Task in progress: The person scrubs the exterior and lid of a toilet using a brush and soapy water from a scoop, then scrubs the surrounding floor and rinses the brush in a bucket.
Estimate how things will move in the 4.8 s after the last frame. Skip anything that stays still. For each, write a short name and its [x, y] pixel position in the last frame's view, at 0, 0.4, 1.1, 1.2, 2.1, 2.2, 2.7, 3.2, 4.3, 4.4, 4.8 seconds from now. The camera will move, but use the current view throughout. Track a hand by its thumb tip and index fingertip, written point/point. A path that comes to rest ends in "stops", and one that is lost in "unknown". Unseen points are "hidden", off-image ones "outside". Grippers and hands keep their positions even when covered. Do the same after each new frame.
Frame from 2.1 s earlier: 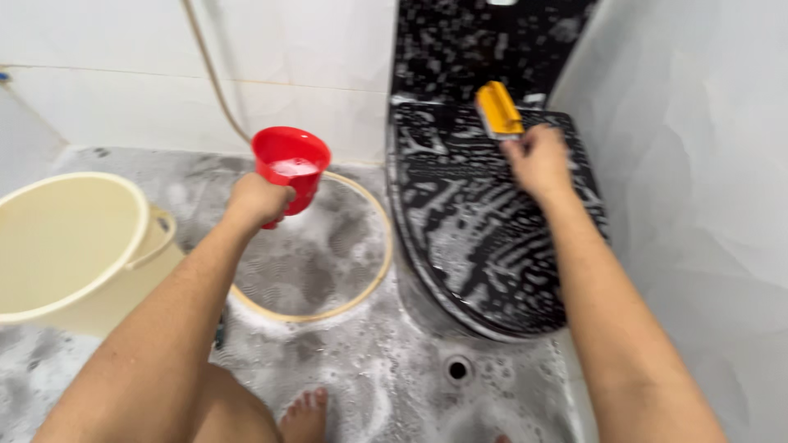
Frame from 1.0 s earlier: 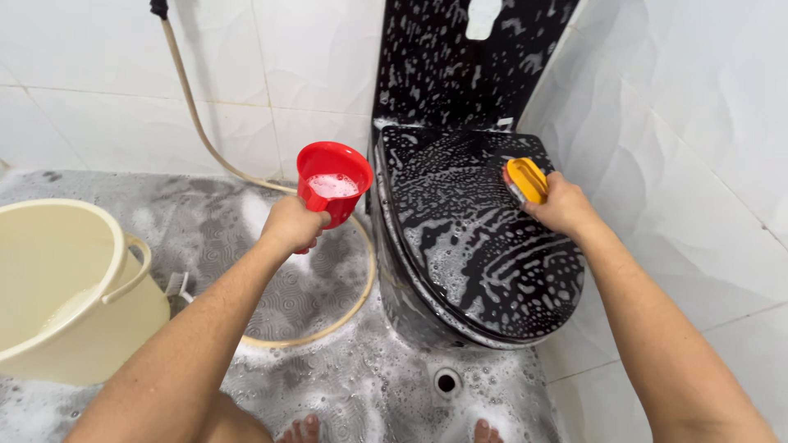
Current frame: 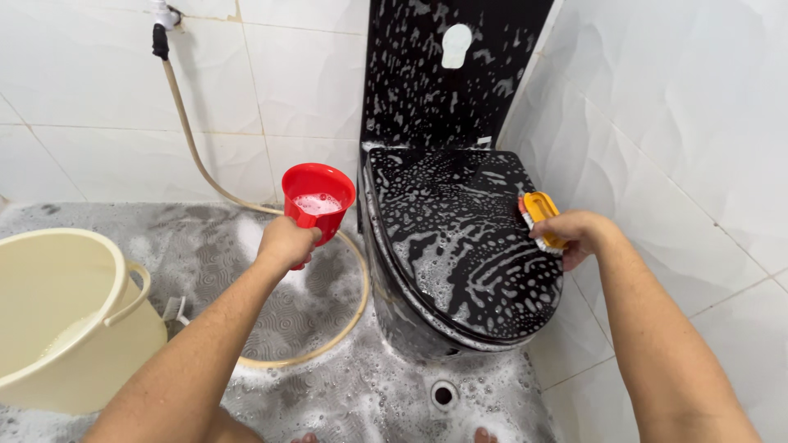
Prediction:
red plastic water scoop: [318, 202] [332, 200] [334, 187] [333, 187] [302, 202] [300, 202] [306, 204] stops
yellow scrub brush: [542, 221] [564, 225] [639, 142] [638, 137] [465, 210] [465, 208] [461, 207] [459, 205] stops
black toilet lid: [465, 240] [465, 240] [503, 143] [500, 133] [465, 242] stops
left hand: [315, 234]/[310, 241] [330, 231]/[322, 240] [330, 221]/[324, 228] [329, 221]/[323, 229] [304, 233]/[297, 243] [302, 232]/[294, 239] [306, 233]/[299, 243] stops
right hand: [533, 236]/[550, 238] [550, 229]/[554, 240] [644, 130]/[616, 136] [645, 125]/[614, 130] [464, 234]/[490, 225] [461, 233]/[487, 224] [457, 230]/[485, 220] [455, 228]/[483, 218] [450, 227]/[476, 216] stops

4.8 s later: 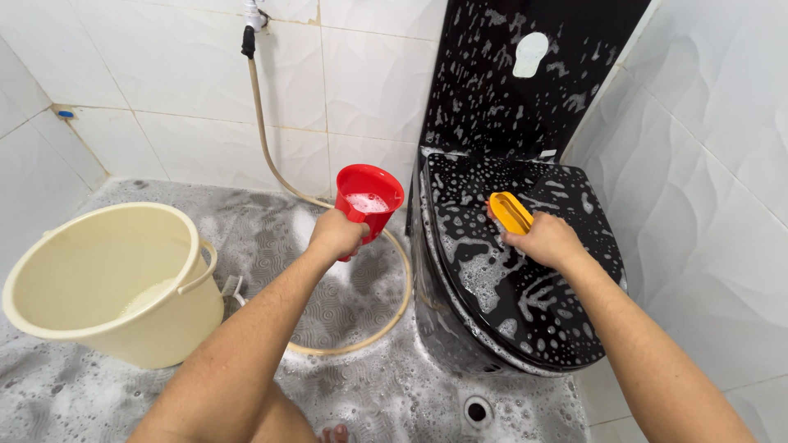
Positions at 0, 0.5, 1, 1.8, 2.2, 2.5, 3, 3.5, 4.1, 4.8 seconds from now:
red plastic water scoop: [367, 202] [371, 197] [374, 197] [382, 202] [379, 201] [383, 201] [386, 201] [392, 196] [378, 197] [365, 197]
yellow scrub brush: [511, 215] [482, 220] [575, 231] [504, 287] [508, 295] [622, 271] [624, 290] [569, 246] [598, 207] [555, 174]
left hand: [363, 231]/[358, 234] [368, 224]/[361, 232] [372, 225]/[365, 234] [375, 232]/[368, 241] [373, 230]/[367, 239] [376, 231]/[370, 241] [380, 231]/[373, 242] [386, 227]/[380, 236] [376, 226]/[369, 236] [363, 226]/[358, 235]
right hand: [505, 239]/[534, 231] [480, 240]/[491, 201] [563, 245]/[584, 226] [500, 313]/[516, 287] [513, 317]/[525, 291] [598, 276]/[630, 269] [609, 301]/[639, 297] [559, 260]/[573, 248] [565, 200]/[586, 212] [539, 173]/[565, 179]

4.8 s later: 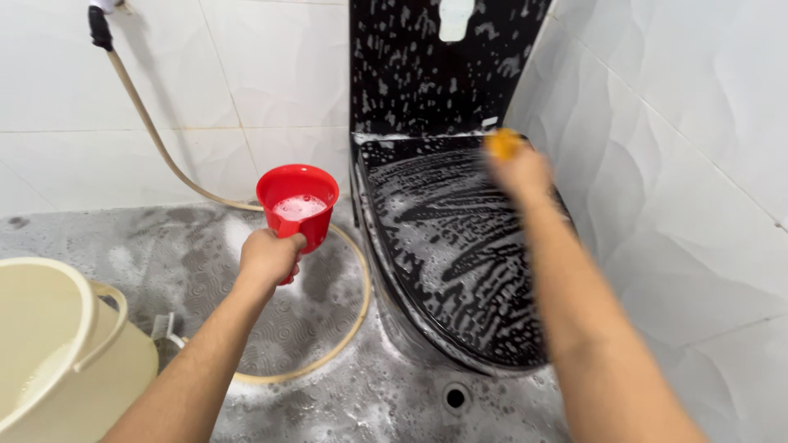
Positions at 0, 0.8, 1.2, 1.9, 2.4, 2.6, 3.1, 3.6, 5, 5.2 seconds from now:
red plastic water scoop: [297, 207] [286, 199] [289, 201] [291, 212] [313, 215] [311, 214] [306, 216] [309, 216] [318, 213] [317, 213]
yellow scrub brush: [502, 146] [509, 150] [383, 183] [538, 203] [581, 220] [470, 262] [542, 213] [594, 236] [420, 267] [569, 204]
left hand: [301, 240]/[297, 251] [296, 232]/[293, 243] [302, 234]/[297, 244] [303, 243]/[297, 255] [316, 247]/[310, 257] [315, 243]/[310, 256] [306, 246]/[300, 258] [308, 247]/[303, 259] [318, 245]/[312, 258] [315, 247]/[309, 259]
right hand: [486, 148]/[513, 149] [491, 150]/[516, 153] [375, 198]/[397, 185] [523, 209]/[545, 200] [563, 224]/[592, 217] [465, 289]/[481, 256] [539, 230]/[553, 194] [579, 249]/[590, 231] [429, 287]/[430, 264] [541, 205]/[557, 214]

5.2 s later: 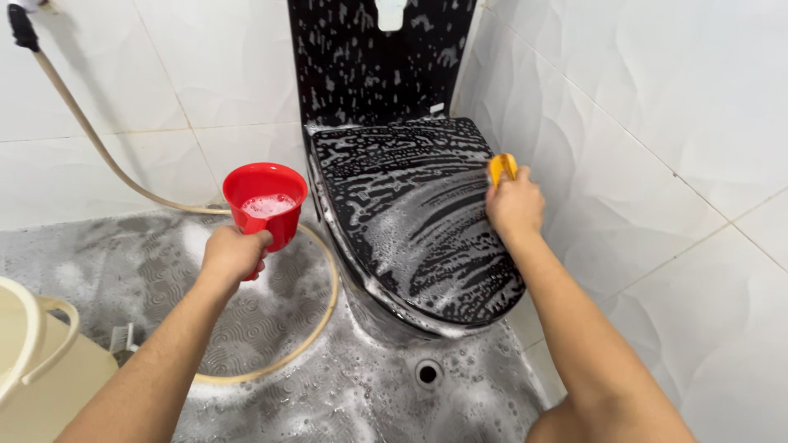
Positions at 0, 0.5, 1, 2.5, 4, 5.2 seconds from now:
red plastic water scoop: [265, 204] [259, 203] [251, 200] [243, 201] [257, 180] [380, 142]
yellow scrub brush: [502, 174] [427, 155] [323, 140] [323, 134] [504, 203] [384, 115]
left hand: [266, 238]/[262, 250] [263, 235]/[260, 247] [261, 229]/[256, 240] [250, 235]/[245, 248] [267, 213]/[251, 223] [397, 68]/[392, 101]
right hand: [478, 177]/[494, 184] [421, 167]/[439, 166] [327, 153]/[334, 141] [330, 148]/[334, 136] [503, 223]/[506, 200] [397, 121]/[399, 84]

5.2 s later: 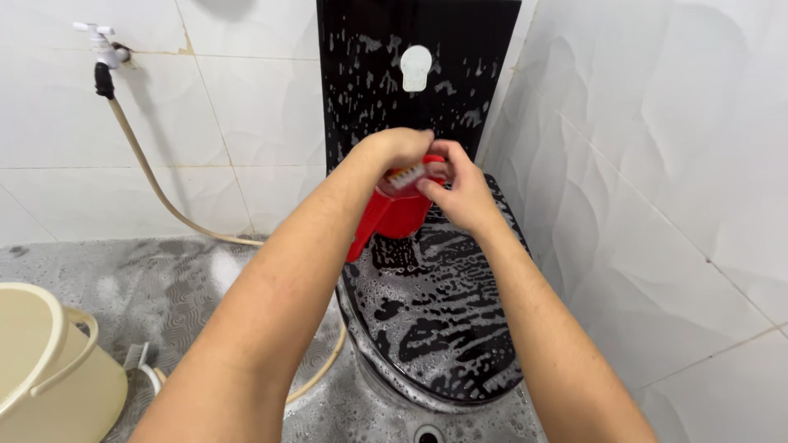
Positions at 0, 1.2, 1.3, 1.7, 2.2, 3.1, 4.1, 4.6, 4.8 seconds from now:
red plastic water scoop: [401, 199] [424, 178] stops
yellow scrub brush: [410, 174] [330, 217] [325, 209] [342, 297] [334, 277] [330, 259] [327, 242] [329, 259] [331, 291]
left hand: [426, 133]/[420, 161] [348, 226]/[325, 206] [340, 209]/[321, 192] [361, 305]/[332, 278] [355, 291]/[329, 260] [345, 268]/[326, 245] [334, 239]/[330, 231] [342, 265]/[333, 248] [353, 303]/[328, 272]
right hand: [418, 183]/[424, 149] [400, 254]/[415, 234] [376, 263]/[388, 238] [365, 254]/[368, 232] [364, 250]/[365, 229] [366, 249]/[367, 230] [358, 246]/[358, 226] stops

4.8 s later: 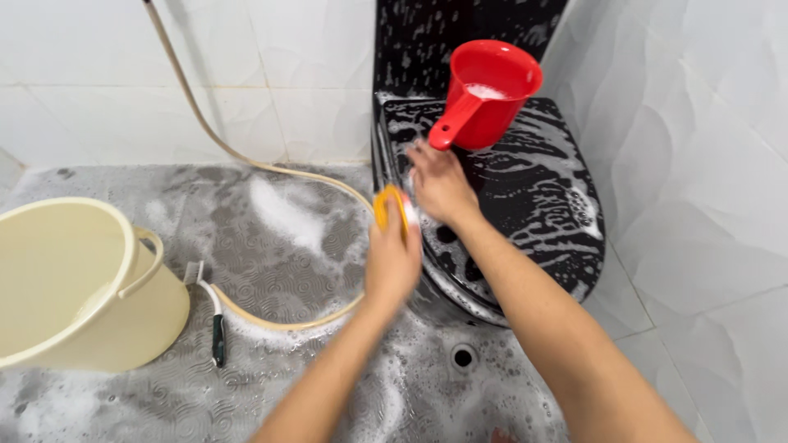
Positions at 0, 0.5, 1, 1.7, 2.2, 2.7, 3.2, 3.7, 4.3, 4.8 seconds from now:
yellow scrub brush: [393, 210] [487, 219] [518, 209] [482, 242] [499, 258] [551, 242] [577, 240] [554, 242] [609, 260] [575, 136]
left hand: [416, 223]/[388, 192] [494, 248]/[492, 221] [518, 236]/[532, 210] [464, 249]/[461, 210] [471, 272]/[461, 209] [462, 305]/[465, 210] [461, 307]/[463, 213] [463, 301]/[464, 209] [515, 234]/[490, 186] [540, 222]/[528, 177]
right hand: [412, 171]/[408, 149] [569, 216]/[596, 206] [569, 221]/[598, 224] [474, 250]/[498, 193] [508, 290]/[511, 248] [549, 258]/[559, 236] [571, 254]/[586, 240] [550, 259]/[568, 237] [583, 271]/[592, 277] [569, 129]/[564, 138]

